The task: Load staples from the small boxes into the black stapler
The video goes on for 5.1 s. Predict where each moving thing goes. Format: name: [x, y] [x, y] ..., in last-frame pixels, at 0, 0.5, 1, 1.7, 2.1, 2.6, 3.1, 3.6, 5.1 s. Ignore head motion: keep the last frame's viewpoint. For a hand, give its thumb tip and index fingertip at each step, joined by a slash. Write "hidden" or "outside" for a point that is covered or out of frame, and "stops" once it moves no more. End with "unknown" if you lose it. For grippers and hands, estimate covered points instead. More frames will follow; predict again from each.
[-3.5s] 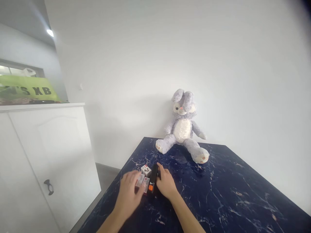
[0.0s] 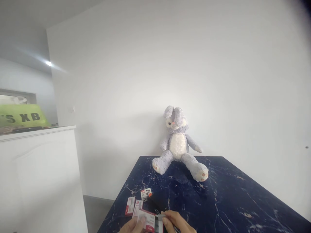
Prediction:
black stapler with orange tab: [155, 205] [155, 205] [155, 205] [155, 205] [155, 205] [155, 205] [160, 209] [160, 211] [159, 213]
red and white staple box: hidden hidden hidden [150, 219] [157, 232] [152, 223] [129, 209] [129, 222] [129, 224]

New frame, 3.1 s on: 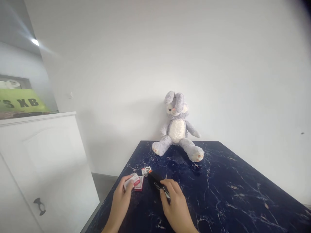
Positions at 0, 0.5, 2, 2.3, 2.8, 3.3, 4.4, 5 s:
red and white staple box: [132, 182] [132, 192] [131, 193] [133, 195] [132, 193] hidden hidden [122, 196]
red and white staple box: [133, 180] [133, 180] [133, 180] [133, 180] [137, 184] [139, 186] stops
left hand: [133, 180]/[134, 178] [128, 187]/[130, 182] [131, 186]/[134, 181] [133, 188]/[137, 180] [137, 189]/[141, 186] [141, 191]/[143, 186] [141, 193]/[146, 193] [135, 200]/[146, 194]

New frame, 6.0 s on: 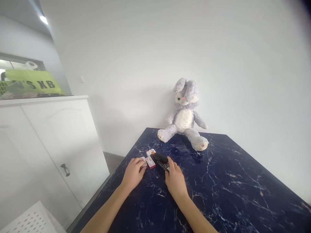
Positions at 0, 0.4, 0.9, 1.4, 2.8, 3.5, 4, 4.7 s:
black stapler with orange tab: [161, 161] [162, 160] [156, 161] [156, 162] [250, 222] [237, 227] outside [234, 231]
red and white staple box: [130, 169] [130, 169] [130, 169] [130, 169] [130, 169] [130, 169] [130, 169] [169, 196]
red and white staple box: [143, 161] [141, 161] [138, 160] [139, 160] [170, 187] [178, 191] [170, 179] [172, 176]
red and white staple box: [150, 162] [150, 162] [147, 164] [145, 164] [145, 164] [185, 208] [176, 195] [185, 198]
small white box with a dark picture: [151, 153] [151, 153] [151, 152] [151, 153] [151, 153] [172, 175] [166, 173] [159, 169]
left hand: [145, 166]/[147, 164] [149, 161]/[151, 153] [154, 165]/[155, 159] [143, 159]/[142, 153] [166, 166]/[168, 161] [186, 205]/[188, 191] [167, 177]/[172, 172] [186, 206]/[188, 195]
right hand: [170, 171]/[168, 157] [176, 168]/[176, 160] [170, 169]/[178, 159] [165, 168]/[171, 153] [224, 227]/[215, 218] [220, 223]/[215, 217] [220, 224]/[213, 217] [208, 217]/[210, 210]

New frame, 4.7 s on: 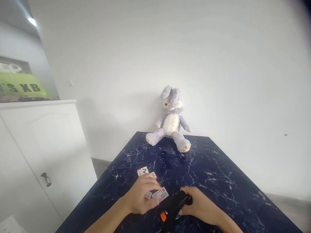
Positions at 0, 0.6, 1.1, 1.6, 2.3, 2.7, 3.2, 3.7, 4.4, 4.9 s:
black stapler with orange tab: [174, 207] [174, 189] [165, 185] stops
red and white staple box: [148, 195] [146, 192] [144, 189] [145, 183] [157, 191] [159, 193] [158, 193] [160, 195] [159, 193] [161, 193]
red and white staple box: [160, 195] [160, 181] [157, 178] stops
left hand: [161, 202]/[165, 192] [162, 194]/[165, 195] [147, 199]/[145, 190] [151, 175]/[153, 174] [157, 180]/[152, 185] [159, 183]/[157, 183] [159, 187]/[157, 188] [161, 191]/[159, 190] [159, 191]/[159, 188] [157, 183]/[157, 185]
right hand: [181, 211]/[184, 205] [185, 202]/[186, 198] [197, 178]/[210, 188] [191, 181]/[202, 194] [167, 207]/[164, 193] [169, 208]/[169, 206] [173, 203]/[169, 202] [174, 200]/[168, 201] [173, 198]/[169, 201] [176, 197]/[173, 200]

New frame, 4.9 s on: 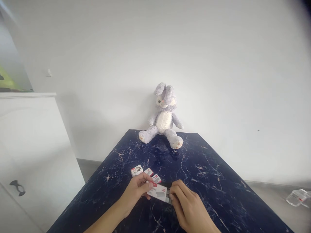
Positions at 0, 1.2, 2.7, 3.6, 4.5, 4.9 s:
red and white staple box: [158, 192] [153, 183] [160, 192] [153, 197] [147, 212] [147, 212]
silver strip of staples: hidden [165, 184] hidden [187, 195] [184, 180] [180, 185]
left hand: [154, 183]/[153, 184] [148, 174]/[149, 177] [156, 188]/[149, 192] [160, 213]/[158, 183] [155, 191]/[157, 179] [152, 190]/[155, 177]
right hand: [173, 195]/[170, 199] [172, 191]/[167, 192] [173, 185]/[177, 199] [185, 178]/[181, 173] [184, 178]/[184, 179] [181, 185]/[180, 184]

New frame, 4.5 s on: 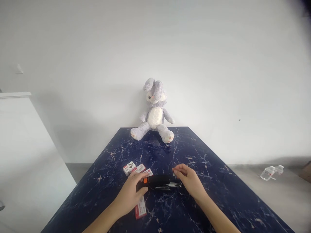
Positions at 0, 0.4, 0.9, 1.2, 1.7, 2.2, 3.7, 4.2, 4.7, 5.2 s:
silver strip of staples: [174, 172] [171, 177] [177, 167] [172, 172] [168, 183] [167, 183] [167, 183] hidden hidden hidden
left hand: [147, 186]/[150, 174] [145, 185]/[147, 173] [144, 184]/[147, 173] [144, 184]/[147, 174] [144, 184]/[148, 174] [144, 185]/[148, 174] [143, 185]/[148, 174] [143, 185]/[147, 174] [145, 190]/[149, 174] [143, 179]/[147, 174]
right hand: [175, 170]/[175, 171] [172, 177]/[172, 176] [179, 167]/[176, 166] [172, 172]/[172, 174] [171, 178]/[170, 182] [172, 183]/[169, 183] [171, 183]/[169, 185] [172, 178]/[173, 181] [168, 195]/[164, 167] [161, 186]/[164, 165]

